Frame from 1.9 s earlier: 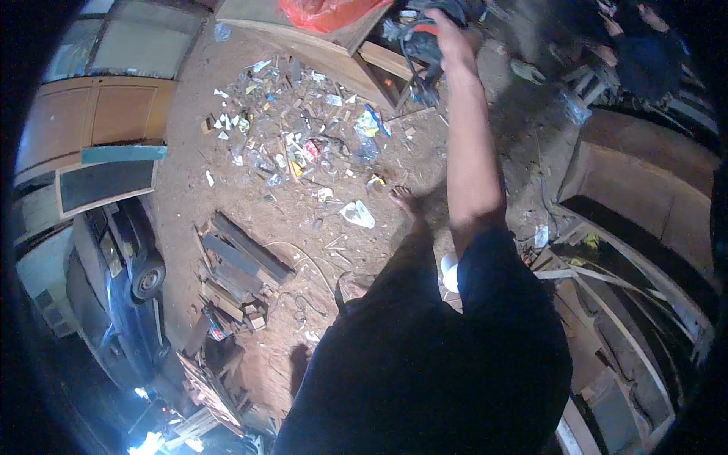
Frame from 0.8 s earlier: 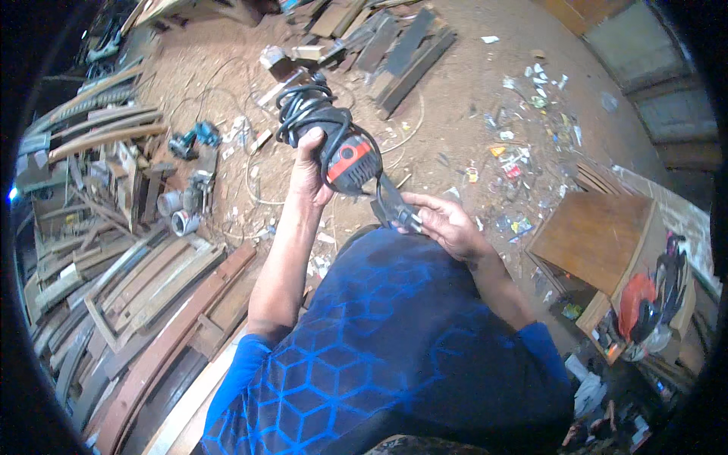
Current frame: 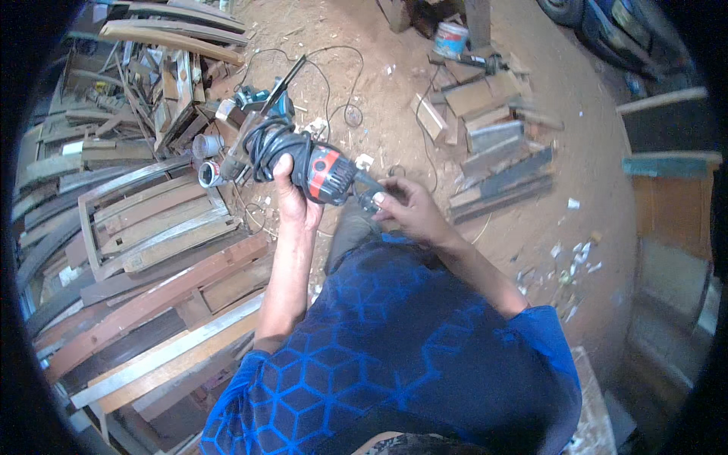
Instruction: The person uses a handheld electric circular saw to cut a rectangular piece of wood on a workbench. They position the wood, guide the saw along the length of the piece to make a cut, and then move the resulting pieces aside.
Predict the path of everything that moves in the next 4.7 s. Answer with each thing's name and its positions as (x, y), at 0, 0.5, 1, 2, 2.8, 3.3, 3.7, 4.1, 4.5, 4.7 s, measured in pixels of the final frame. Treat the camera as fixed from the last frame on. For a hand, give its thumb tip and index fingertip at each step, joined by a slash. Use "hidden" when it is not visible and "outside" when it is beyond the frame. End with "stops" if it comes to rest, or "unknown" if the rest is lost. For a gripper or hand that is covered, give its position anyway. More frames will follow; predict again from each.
black and red corded trim router: (301, 162) (247, 56) outside outside outside hidden outside hidden hidden hidden
left hand: (283, 159)/(305, 144) (241, 52)/(254, 48) outside outside outside unknown
right hand: (379, 200)/(375, 195) (312, 68)/(313, 67) outside outside outside outside unknown

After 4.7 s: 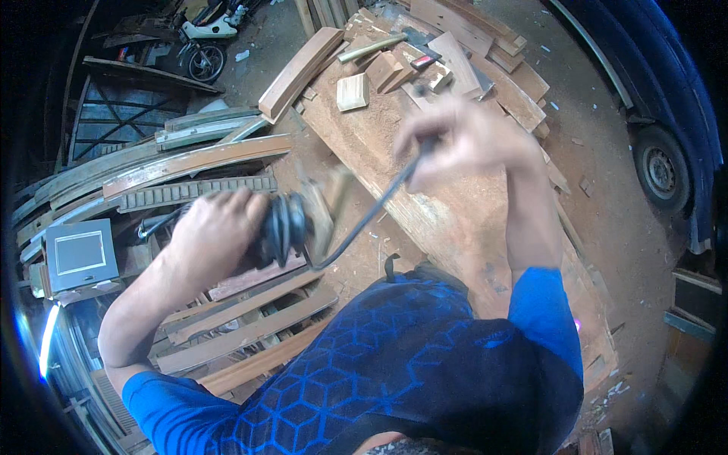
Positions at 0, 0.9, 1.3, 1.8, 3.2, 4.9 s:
black and red corded trim router: (271, 230) (322, 223) (302, 168) (312, 229) (327, 176) (528, 149)
left hand: (242, 247)/(264, 199) (296, 238)/(308, 195) (297, 198)/(310, 147) (274, 255)/(317, 201) (310, 204)/(321, 169) (532, 207)/(542, 179)
right hand: (412, 178)/(399, 160) (398, 100)/(379, 89) (368, 219)/(367, 191) (358, 90)/(361, 90) (686, 168)/(679, 150) (267, 443)/(268, 441)

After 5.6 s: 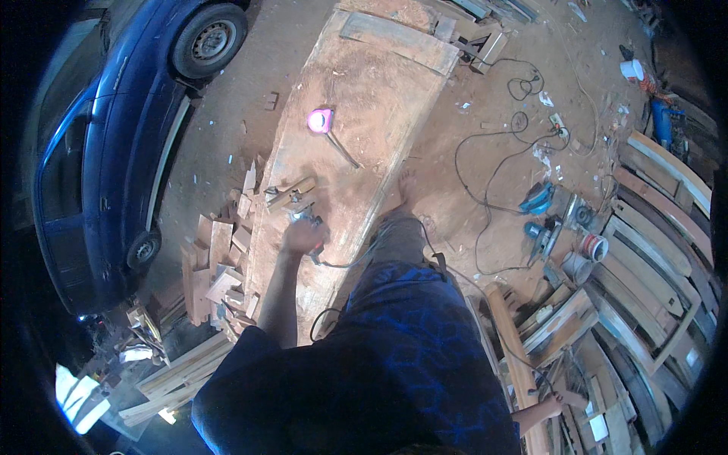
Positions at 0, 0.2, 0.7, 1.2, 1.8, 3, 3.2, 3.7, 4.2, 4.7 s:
pink tape measure: (321, 121) (322, 121) (242, 232) (282, 248) stops
white power strip: (559, 125) (559, 125) (559, 125) (559, 125) (559, 125) (559, 125) (559, 125) (559, 125) (543, 138) (553, 137)
left hand: (329, 222)/(312, 209) (333, 134)/(314, 120) (255, 221)/(234, 228) (274, 113)/(260, 104) (435, 103)/(436, 90) (491, 187)/(486, 194) (515, 178)/(509, 179) (552, 127)/(545, 125) (574, 125)/(563, 127) (576, 124)/(575, 132)
right hand: (572, 384)/(571, 378) (579, 381)/(577, 376) (584, 359)/(581, 352) (593, 358)/(590, 348) (558, 261)/(550, 247) (581, 166)/(582, 170) (570, 143)/(568, 145) (550, 127)/(548, 130) (569, 146)/(569, 143) (585, 147)/(586, 144)

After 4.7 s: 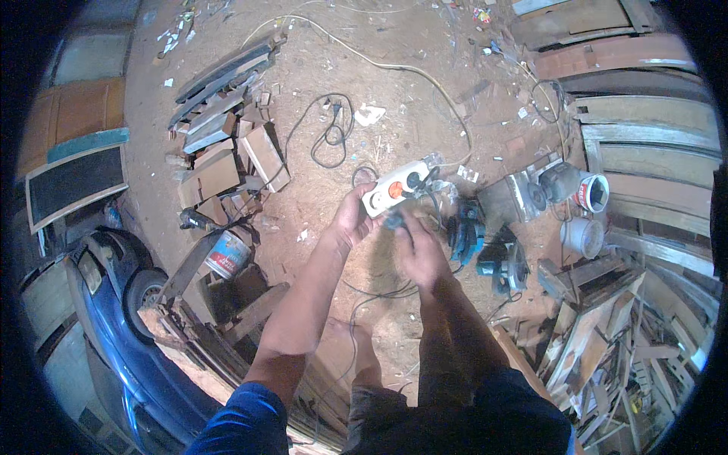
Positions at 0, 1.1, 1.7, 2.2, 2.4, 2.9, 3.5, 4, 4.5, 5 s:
black and red corded trim router: (264, 436) (264, 436) (264, 436) (271, 432) (274, 436) outside outside hidden hidden hidden
white power strip: (395, 188) (409, 212) (351, 125) stops
pale square wood block: hidden hidden hidden outside outside outside (350, 454) outside outside outside
left hand: (371, 183)/(387, 186) (359, 236)/(370, 233) (294, 385)/(287, 377) (279, 433)/(264, 429) (282, 440)/(270, 434) outside outside/(360, 451) outside outside outside
right hand: (398, 231)/(404, 209) (366, 255)/(368, 256) (392, 227)/(402, 213) (300, 411)/(298, 400) outside/(254, 452) outside outside unknown

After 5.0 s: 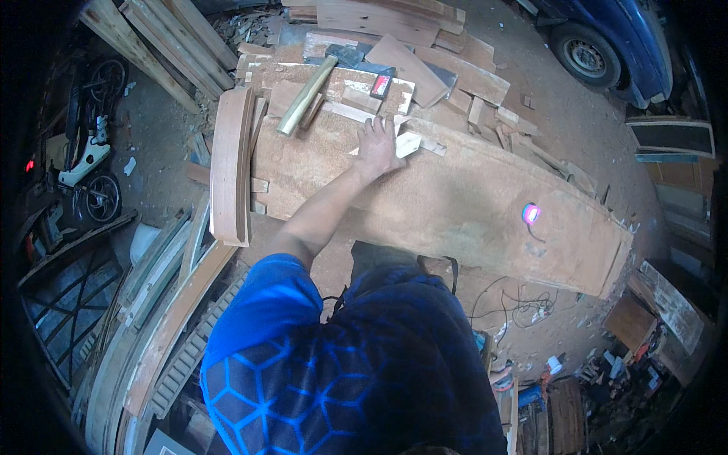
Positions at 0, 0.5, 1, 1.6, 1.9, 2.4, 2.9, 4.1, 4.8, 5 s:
black and red corded trim router: hidden hidden (532, 371) (552, 356) (564, 349) (578, 337) (567, 327) (580, 306) (572, 307) (571, 309)
pale square wood block: (396, 146) (441, 191) (569, 261) (602, 259) (595, 289) (596, 293) stops
stack of square wood blocks: (404, 144) (436, 160) (545, 264) (600, 254) stops
left hand: (402, 159)/(386, 114) (437, 189)/(426, 152) (569, 254)/(560, 237) (598, 253)/(611, 231) (578, 285)/(597, 273) (579, 334)/(577, 329) (579, 310)/(585, 297) (596, 288)/(599, 272) stops

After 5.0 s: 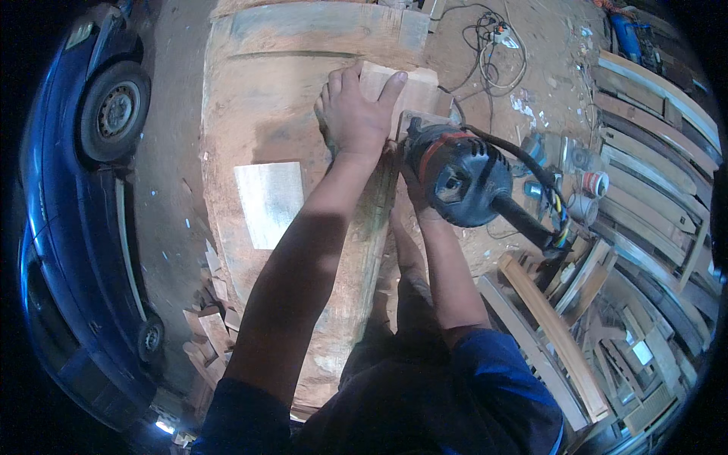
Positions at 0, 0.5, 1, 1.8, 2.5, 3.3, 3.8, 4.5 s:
black and red corded trim router: (455, 173) (470, 146) (482, 109) (447, 79) (520, 223) (494, 206) (430, 199) (455, 193)
pale square wood block: (398, 98) (395, 98) (383, 97) (391, 112) (418, 134) (411, 111) (401, 105) (398, 103)
left hand: (405, 79)/(359, 65) (396, 77)/(359, 66) (395, 75)/(359, 65) (387, 74)/(352, 61) (394, 156)/(375, 90) (417, 118)/(379, 81) (397, 78)/(355, 62) (402, 81)/(362, 63)
right hand: (398, 158)/(432, 132) (401, 137)/(430, 111) (404, 104)/(434, 80) (414, 61)/(469, 48) (494, 221)/(511, 210) (447, 213)/(473, 187) (388, 184)/(410, 163) (402, 167)/(419, 153)

